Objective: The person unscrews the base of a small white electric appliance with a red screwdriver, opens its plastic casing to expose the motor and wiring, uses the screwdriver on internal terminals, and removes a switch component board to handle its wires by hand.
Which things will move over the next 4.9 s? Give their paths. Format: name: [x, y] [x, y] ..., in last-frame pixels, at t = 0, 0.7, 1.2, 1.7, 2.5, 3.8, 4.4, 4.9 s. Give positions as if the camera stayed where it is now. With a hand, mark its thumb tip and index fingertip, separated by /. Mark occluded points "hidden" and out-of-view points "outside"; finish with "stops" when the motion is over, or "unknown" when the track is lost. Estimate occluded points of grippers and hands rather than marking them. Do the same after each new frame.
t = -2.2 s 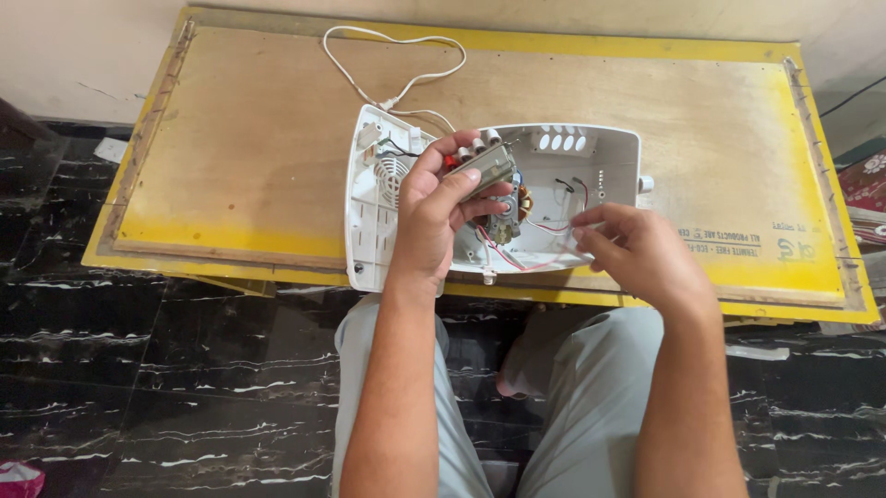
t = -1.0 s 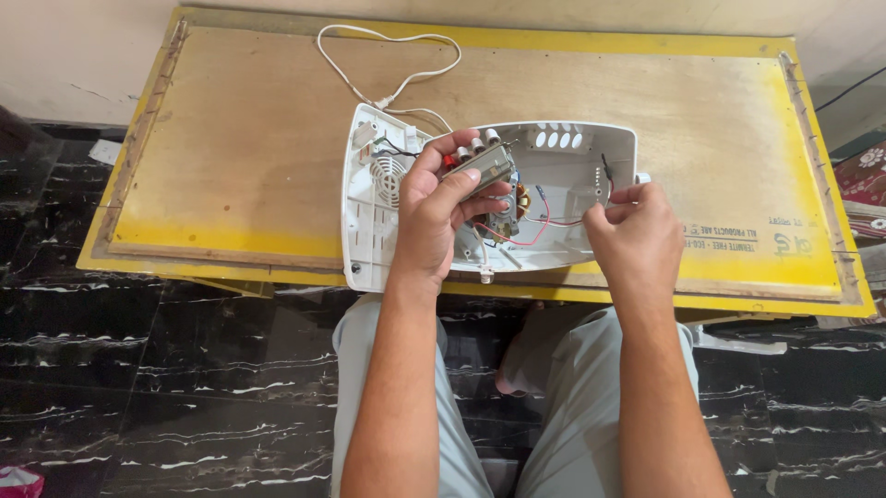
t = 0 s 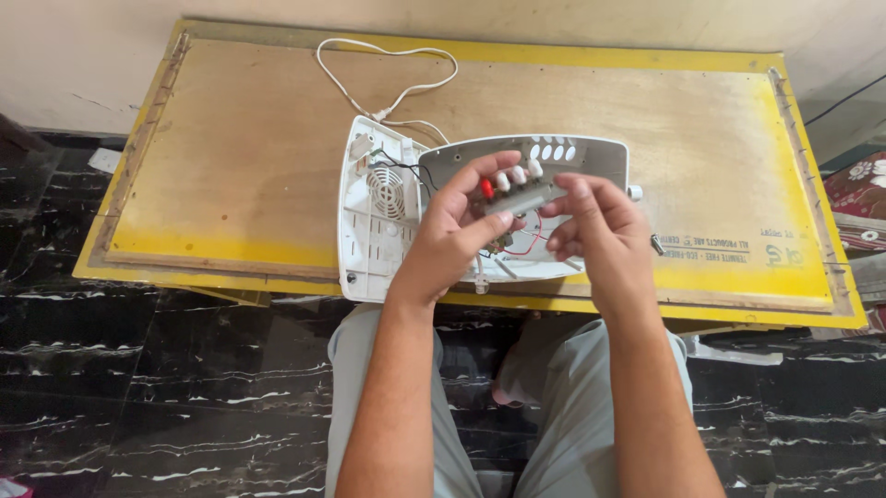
push-button switch board with red and white buttons: [516, 192] [536, 197] [545, 193] [555, 194] [571, 212] [572, 205] [555, 215] [554, 222]
left hand: [506, 217]/[517, 159] [527, 227]/[519, 159] [527, 216]/[521, 168] [541, 219]/[534, 171] [554, 241]/[552, 184] [531, 214]/[546, 181] [517, 234]/[537, 171] [517, 239]/[536, 194]
right hand: [581, 186]/[558, 182] [571, 194]/[558, 174] [563, 217]/[562, 169] [547, 226]/[571, 169] [580, 205]/[572, 196] [564, 224]/[573, 180] [533, 237]/[559, 187] [542, 243]/[561, 191]

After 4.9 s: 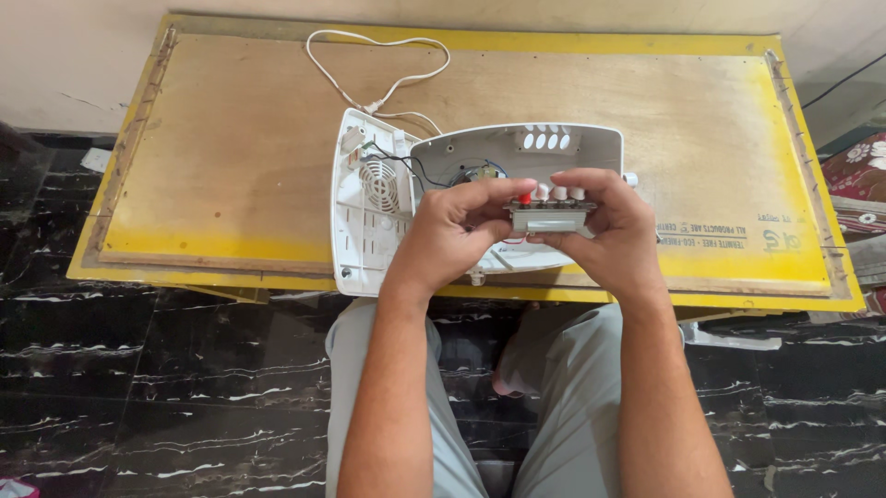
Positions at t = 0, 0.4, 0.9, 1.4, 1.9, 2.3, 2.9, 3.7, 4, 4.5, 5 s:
push-button switch board with red and white buttons: [550, 212] [549, 209] [539, 214] [538, 210] [541, 218] [539, 208] [548, 198] [541, 197] [543, 193] [545, 194] [537, 197]
left hand: [512, 229]/[530, 183] [514, 228]/[529, 176] [498, 227]/[520, 182] [496, 223]/[520, 177] [502, 229]/[528, 178] [502, 224]/[519, 179] [526, 231]/[530, 175] [511, 205]/[519, 177] [517, 202]/[521, 169] [518, 208]/[523, 167] [511, 204]/[516, 180]
right hand: [537, 233]/[556, 180] [541, 233]/[566, 178] [540, 240]/[554, 190] [543, 232]/[555, 187] [546, 240]/[563, 201] [547, 228]/[569, 178] [560, 216]/[579, 170] [544, 221]/[568, 168] [550, 214]/[574, 158] [552, 214]/[571, 169] [545, 219]/[564, 166]

